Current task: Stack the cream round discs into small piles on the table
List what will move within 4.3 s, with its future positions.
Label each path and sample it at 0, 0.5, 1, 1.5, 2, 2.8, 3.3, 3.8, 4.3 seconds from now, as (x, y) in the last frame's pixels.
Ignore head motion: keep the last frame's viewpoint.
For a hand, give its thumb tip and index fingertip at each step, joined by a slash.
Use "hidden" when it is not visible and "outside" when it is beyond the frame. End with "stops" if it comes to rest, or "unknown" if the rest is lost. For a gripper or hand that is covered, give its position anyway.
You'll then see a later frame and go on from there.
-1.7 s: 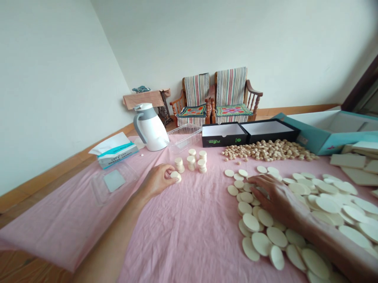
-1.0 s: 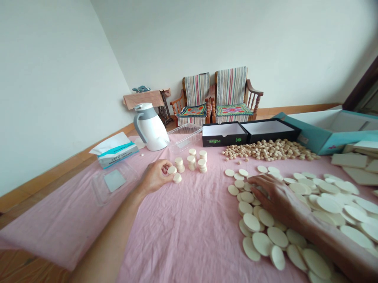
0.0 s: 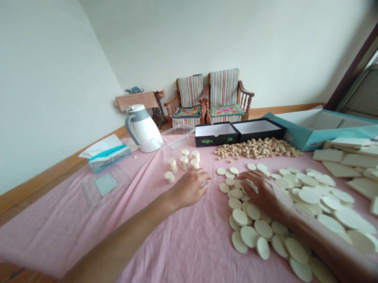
cream round disc: (221, 171) (215, 180) (208, 184) (166, 174) hidden hidden hidden hidden hidden
cream round disc: (224, 188) (224, 188) (224, 188) (224, 188) (224, 188) (190, 175) (168, 173) stops
left hand: (207, 185)/(213, 182) (219, 183)/(216, 180) (208, 187)/(208, 182) (167, 179)/(168, 173) (183, 179)/(186, 175) (191, 181)/(193, 175) (169, 178)/(171, 172) (210, 187)/(216, 183) (227, 189)/(231, 185)

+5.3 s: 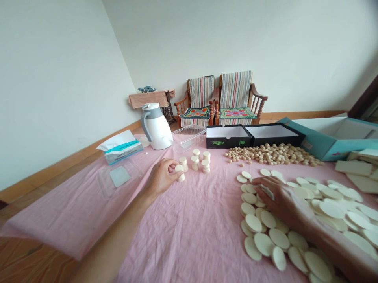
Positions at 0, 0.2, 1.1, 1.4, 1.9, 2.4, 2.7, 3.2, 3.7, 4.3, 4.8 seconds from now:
cream round disc: (246, 175) (246, 175) (246, 175) (246, 175) (246, 175) (246, 175) (246, 175) (246, 173) (242, 176) (195, 178) (187, 175)
left hand: (182, 171)/(180, 167) (182, 172)/(180, 169) (175, 191)/(185, 188) (178, 191)/(186, 186) (180, 187)/(186, 184) (194, 197)/(199, 199) (201, 198)/(202, 204) (197, 198)/(200, 203) (194, 190)/(193, 195) (160, 165)/(165, 164) (162, 165)/(167, 165)
right hand: (257, 189)/(252, 184) (257, 189)/(251, 184) (257, 188)/(251, 184) (258, 189)/(252, 184) (257, 188)/(252, 184) (259, 185)/(253, 181) (258, 175)/(250, 173) (249, 176)/(239, 173) (249, 180)/(235, 177) (197, 181)/(198, 176) (189, 177)/(192, 176)

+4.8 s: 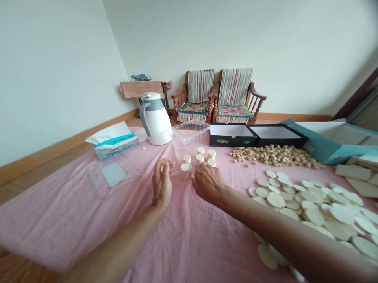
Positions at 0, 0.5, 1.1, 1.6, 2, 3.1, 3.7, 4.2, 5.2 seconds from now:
cream round disc: (262, 182) (263, 181) (207, 178) (195, 173) (196, 174) (196, 174) hidden hidden hidden
cream round disc: hidden hidden hidden hidden (254, 191) (212, 178) (196, 173) stops
cream round disc: hidden hidden hidden hidden hidden hidden hidden (252, 190) (202, 175)
right hand: (196, 177)/(198, 176) (260, 177)/(261, 176) (209, 181)/(206, 180) (201, 176)/(195, 171) (261, 189)/(254, 185) (216, 182)/(213, 177) (217, 170)/(214, 168) (258, 190)/(250, 189) (204, 177)/(203, 175)

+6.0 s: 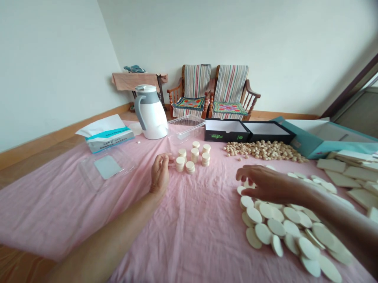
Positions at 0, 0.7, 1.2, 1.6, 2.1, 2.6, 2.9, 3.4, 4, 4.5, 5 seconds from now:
heap of cream round discs: (292, 215) (299, 207) (288, 203) (282, 198) (265, 188) (253, 191) (253, 191) (244, 194) stops
left hand: (167, 156)/(172, 157) (169, 156)/(169, 153) (273, 266)/(271, 238) outside (302, 223)/(301, 215) (249, 202)/(248, 193) (226, 200)/(233, 188) (202, 185)/(208, 178) (184, 166)/(185, 165) (174, 159)/(175, 158) (170, 158)/(169, 155)
right hand: (242, 188)/(237, 181) (260, 233)/(243, 202) (262, 172)/(255, 164) (317, 171)/(310, 174) (288, 172)/(282, 175) (253, 179)/(248, 171) (259, 154)/(253, 151) (257, 158)/(252, 158) (257, 157)/(252, 155) (238, 169)/(235, 168) (242, 176)/(229, 170)

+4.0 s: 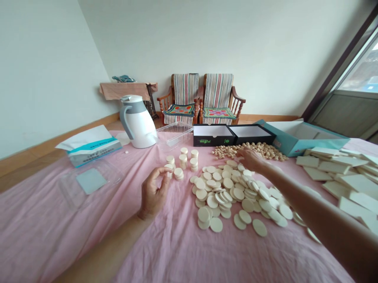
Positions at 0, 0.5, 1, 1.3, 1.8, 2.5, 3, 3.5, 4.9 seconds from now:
cream round disc: hidden hidden (223, 177) (221, 177) (183, 170) (177, 171) stops
cream round disc: hidden hidden hidden hidden hidden (199, 185) (207, 162) (201, 161) (201, 161)
left hand: (170, 174)/(172, 173) (160, 167)/(161, 166) (157, 167)/(157, 164) stops
right hand: (243, 159)/(238, 157) (225, 173)/(222, 172) (228, 180)/(216, 174) (228, 182)/(218, 179) (184, 174)/(185, 172) (202, 188)/(192, 185) (207, 164)/(204, 159) (207, 162)/(204, 158) (210, 168)/(205, 166)

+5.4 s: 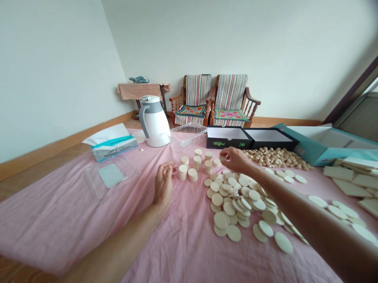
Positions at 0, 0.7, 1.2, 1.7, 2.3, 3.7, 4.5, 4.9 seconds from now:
cream round disc: hidden hidden (230, 177) (224, 158) (216, 160) (216, 160) hidden hidden
cream round disc: hidden hidden hidden hidden hidden hidden (223, 174) (219, 157)
right hand: (223, 160)/(220, 158) (235, 175)/(228, 173) (240, 179)/(226, 177) (228, 162)/(221, 158) (235, 170)/(225, 169) (220, 157)/(219, 157) (226, 174)/(221, 172) (219, 156)/(220, 157)

